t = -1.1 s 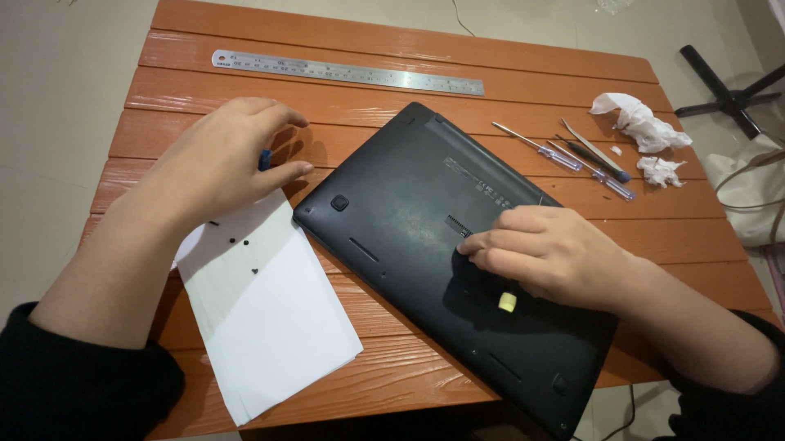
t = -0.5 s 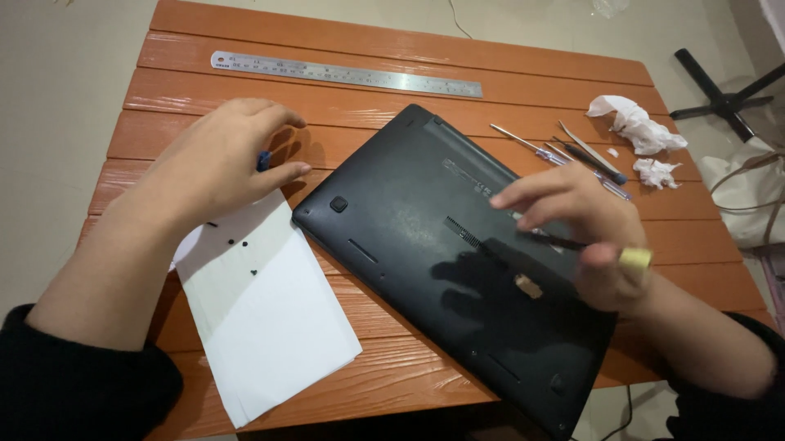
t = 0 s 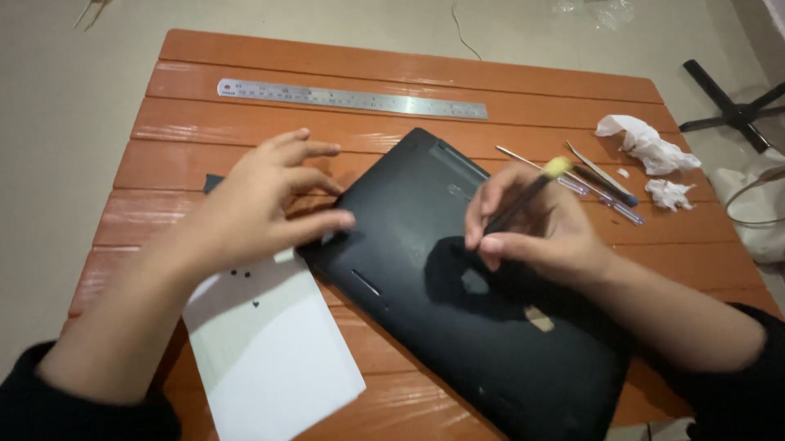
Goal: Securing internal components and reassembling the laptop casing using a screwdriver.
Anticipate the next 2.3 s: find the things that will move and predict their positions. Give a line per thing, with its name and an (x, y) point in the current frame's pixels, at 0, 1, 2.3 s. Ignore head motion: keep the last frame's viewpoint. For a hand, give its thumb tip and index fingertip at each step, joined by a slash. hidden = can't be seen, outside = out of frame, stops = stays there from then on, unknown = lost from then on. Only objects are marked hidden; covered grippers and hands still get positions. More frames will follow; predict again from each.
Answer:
black screwdriver with yellow cap: (515, 206) (517, 237) (527, 252)
left hand: (346, 225)/(340, 202) (365, 254)/(346, 205) (365, 257)/(350, 201)
right hand: (490, 244)/(494, 215) (496, 257)/(484, 238) (482, 297)/(511, 262)

